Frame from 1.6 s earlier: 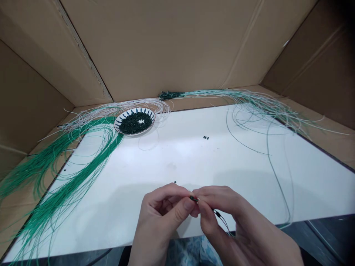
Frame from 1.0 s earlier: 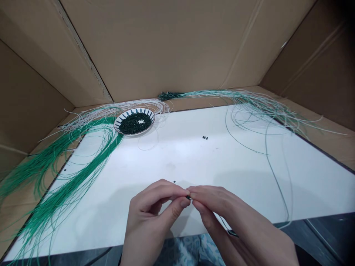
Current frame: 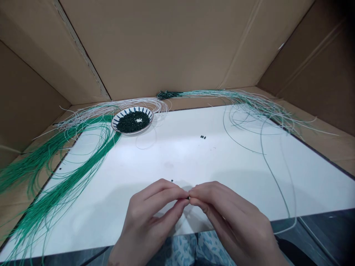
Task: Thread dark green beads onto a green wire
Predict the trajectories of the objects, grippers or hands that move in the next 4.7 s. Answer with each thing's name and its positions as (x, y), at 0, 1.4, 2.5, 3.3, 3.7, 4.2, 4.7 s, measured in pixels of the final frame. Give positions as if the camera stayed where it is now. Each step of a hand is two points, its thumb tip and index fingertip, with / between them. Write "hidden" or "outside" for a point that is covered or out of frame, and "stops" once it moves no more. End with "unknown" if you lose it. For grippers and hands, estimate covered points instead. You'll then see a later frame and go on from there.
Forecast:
green and white wire pair with beads: (191, 197) (185, 183) (210, 197) (213, 205) (214, 206) (218, 209) (201, 189)
dark green bead: (172, 180) hidden (182, 186) (182, 185) (183, 187) (187, 190) (190, 188)
left hand: (184, 198)/(194, 202) (179, 185)/(186, 189) (183, 182)/(184, 186) (181, 181)/(188, 187) (186, 181)/(187, 187) (190, 186)/(189, 190) (186, 186)/(190, 193)
right hand: (197, 201)/(187, 208) (188, 182)/(186, 184) (191, 186)/(194, 195) (193, 188)/(194, 197) (194, 191)/(195, 200) (197, 194)/(200, 206) (192, 190)/(189, 190)

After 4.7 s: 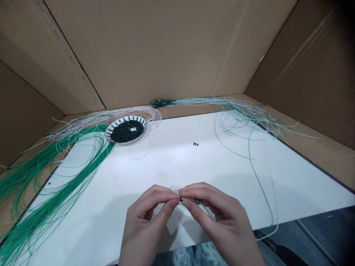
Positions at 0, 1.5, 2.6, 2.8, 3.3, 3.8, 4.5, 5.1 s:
green and white wire pair with beads: (191, 200) (230, 173) (177, 202) (176, 205) (179, 213) (180, 214) (182, 212) (183, 212)
dark green bead: (195, 144) hidden (149, 192) (145, 196) (144, 198) (145, 198) (150, 198) (153, 198)
left hand: (178, 197)/(182, 205) (197, 145)/(194, 144) (159, 190)/(155, 187) (155, 194)/(154, 192) (156, 197)/(154, 197) (157, 196)/(155, 195) (161, 197)/(158, 196) (161, 198)/(160, 198)
right hand: (183, 202)/(179, 202) (232, 171)/(224, 174) (162, 192)/(162, 201) (159, 199)/(160, 207) (160, 203)/(159, 212) (161, 204)/(159, 212) (165, 203)/(161, 209) (164, 203)/(161, 209)

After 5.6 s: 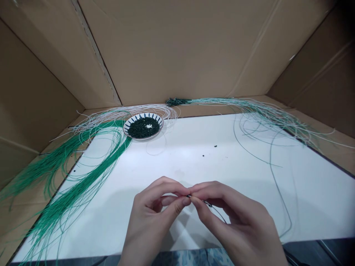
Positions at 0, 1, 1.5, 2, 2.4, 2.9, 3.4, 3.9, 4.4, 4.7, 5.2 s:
green and white wire pair with beads: (215, 209) (214, 196) (217, 201) (217, 202) (217, 203) (216, 203) (203, 204) (226, 213) (222, 212) (218, 213) (216, 211)
dark green bead: (189, 197) (186, 187) (185, 189) (185, 189) (187, 192) (186, 192) (187, 196) (188, 200) stops
left hand: (191, 196)/(192, 194) (190, 184)/(186, 178) (187, 186)/(185, 178) (190, 187)/(186, 179) (187, 189)/(187, 183) (186, 187)/(188, 182) unknown
right hand: (192, 198)/(190, 204) (194, 186)/(195, 193) (198, 190)/(197, 199) (198, 192)/(197, 198) (197, 192)/(195, 199) (197, 194)/(196, 200) (189, 204)/(187, 195) (209, 213)/(207, 211) (201, 205)/(199, 208) (197, 205)/(199, 210) (194, 203)/(194, 209)

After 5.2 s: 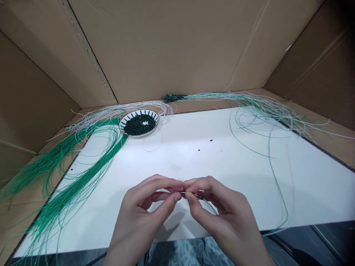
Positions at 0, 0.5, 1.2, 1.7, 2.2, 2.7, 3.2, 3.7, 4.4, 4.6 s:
green and white wire pair with beads: (206, 202) (203, 195) (207, 194) (209, 196) (210, 198) (211, 201) (210, 199) (225, 190) (253, 174) (251, 178)
dark green bead: (181, 193) (183, 185) (177, 183) (179, 186) (181, 187) (182, 189) (186, 188) (208, 180) hidden hidden
left hand: (181, 191)/(187, 188) (183, 182)/(183, 181) (181, 178)/(174, 169) (179, 182)/(174, 171) (180, 187)/(180, 176) (179, 187)/(180, 178) (184, 186)/(186, 189) (207, 177)/(211, 187) (218, 145)/(217, 139) (215, 140)/(214, 139)
right hand: (185, 195)/(185, 201) (183, 186)/(181, 187) (188, 186)/(184, 187) (189, 188)/(186, 189) (191, 190)/(186, 190) (191, 193)/(187, 195) (189, 191)/(184, 191) (208, 182)/(205, 183) (242, 166)/(240, 173) (240, 169)/(237, 175)

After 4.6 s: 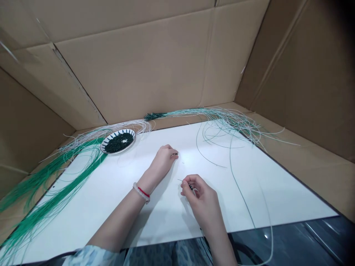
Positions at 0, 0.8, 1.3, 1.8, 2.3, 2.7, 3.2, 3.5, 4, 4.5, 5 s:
green and white wire pair with beads: (191, 188) (186, 180) (189, 180) (171, 200) (142, 209) (137, 212) (137, 216) (136, 216) (135, 214) (128, 213) (130, 213)
dark green bead: (176, 154) (178, 158) (179, 159) (153, 190) (126, 200) (123, 203) (121, 207) (122, 208) (121, 207) (111, 202) (113, 203)
left hand: (178, 154)/(178, 153) (173, 157)/(177, 158) (181, 158)/(182, 161) (156, 190)/(157, 186) (131, 200)/(129, 195) (123, 206)/(126, 199) (123, 209)/(119, 190) (124, 210)/(119, 191) (122, 208)/(118, 192) (116, 200)/(111, 185) (119, 201)/(111, 186)
right hand: (183, 179)/(183, 185) (183, 177)/(183, 182) (185, 176)/(186, 181) (158, 190)/(160, 198) (131, 203)/(131, 208) (128, 208)/(124, 212) (126, 211)/(124, 218) (125, 211)/(121, 218) (125, 210)/(120, 216) (119, 206)/(117, 214) (121, 208)/(118, 216)

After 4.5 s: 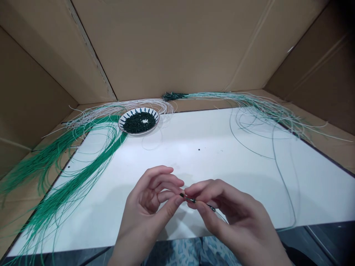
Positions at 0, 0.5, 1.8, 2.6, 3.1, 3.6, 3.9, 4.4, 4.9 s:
green and white wire pair with beads: (215, 211) (216, 211) (207, 209) (212, 201) (222, 200) (242, 178) (242, 175) (225, 196) (211, 197)
dark green bead: (182, 195) (185, 197) (184, 203) (191, 194) (206, 190) hidden hidden hidden hidden
dark green bead: (199, 149) (199, 149) (199, 149) (199, 149) (199, 149) (199, 149) (202, 151) (194, 163) (181, 182)
left hand: (183, 192)/(174, 172) (185, 192)/(175, 174) (177, 201)/(177, 174) (184, 192)/(188, 203) (199, 186)/(201, 196) (201, 149)/(204, 150) (205, 150)/(209, 155) (193, 173)/(183, 168) (184, 174)/(175, 171)
right hand: (192, 200)/(197, 212) (193, 202)/(198, 214) (186, 203)/(185, 212) (194, 194)/(186, 195) (204, 192)/(201, 192) (237, 173)/(237, 178) (237, 169)/(234, 175) (200, 183)/(199, 187) (190, 187)/(187, 190)

